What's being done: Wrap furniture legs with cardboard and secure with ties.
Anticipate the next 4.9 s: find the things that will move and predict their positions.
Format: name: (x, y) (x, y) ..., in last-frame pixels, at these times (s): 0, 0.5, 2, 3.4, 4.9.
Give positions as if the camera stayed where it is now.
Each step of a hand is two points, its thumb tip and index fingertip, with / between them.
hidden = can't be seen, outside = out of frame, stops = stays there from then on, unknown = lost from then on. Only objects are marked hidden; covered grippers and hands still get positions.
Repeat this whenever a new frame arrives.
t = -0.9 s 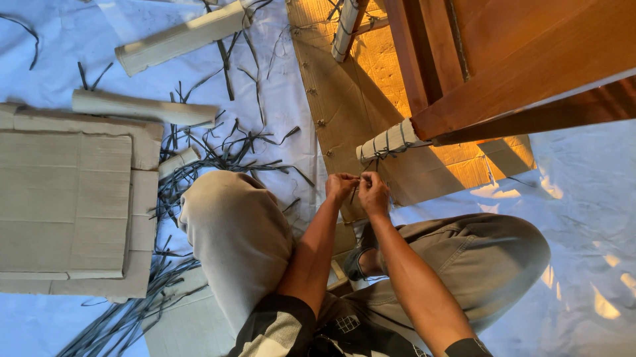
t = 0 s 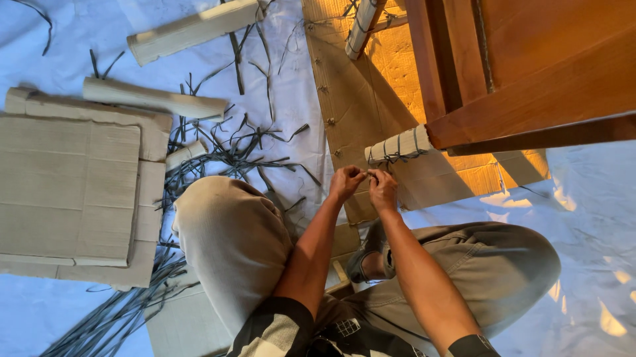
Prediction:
left hand: (366, 176)/(363, 175) (367, 164)/(372, 169) (351, 162)/(350, 163) (363, 194)/(366, 191) (375, 184)/(375, 184)
right hand: (373, 178)/(368, 171) (374, 175)/(376, 175) (394, 185)/(395, 183) (370, 182)/(372, 179) (377, 188)/(378, 186)

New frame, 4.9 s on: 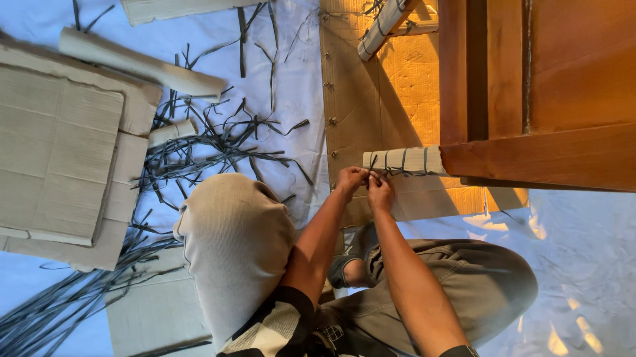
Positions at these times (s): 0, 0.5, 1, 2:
left hand: (368, 172)/(367, 171) (367, 180)/(366, 177) (370, 178)/(370, 176) (364, 160)/(362, 159)
right hand: (371, 175)/(371, 174) (368, 181)/(369, 179) (370, 182)/(371, 180) (374, 181)/(372, 188)

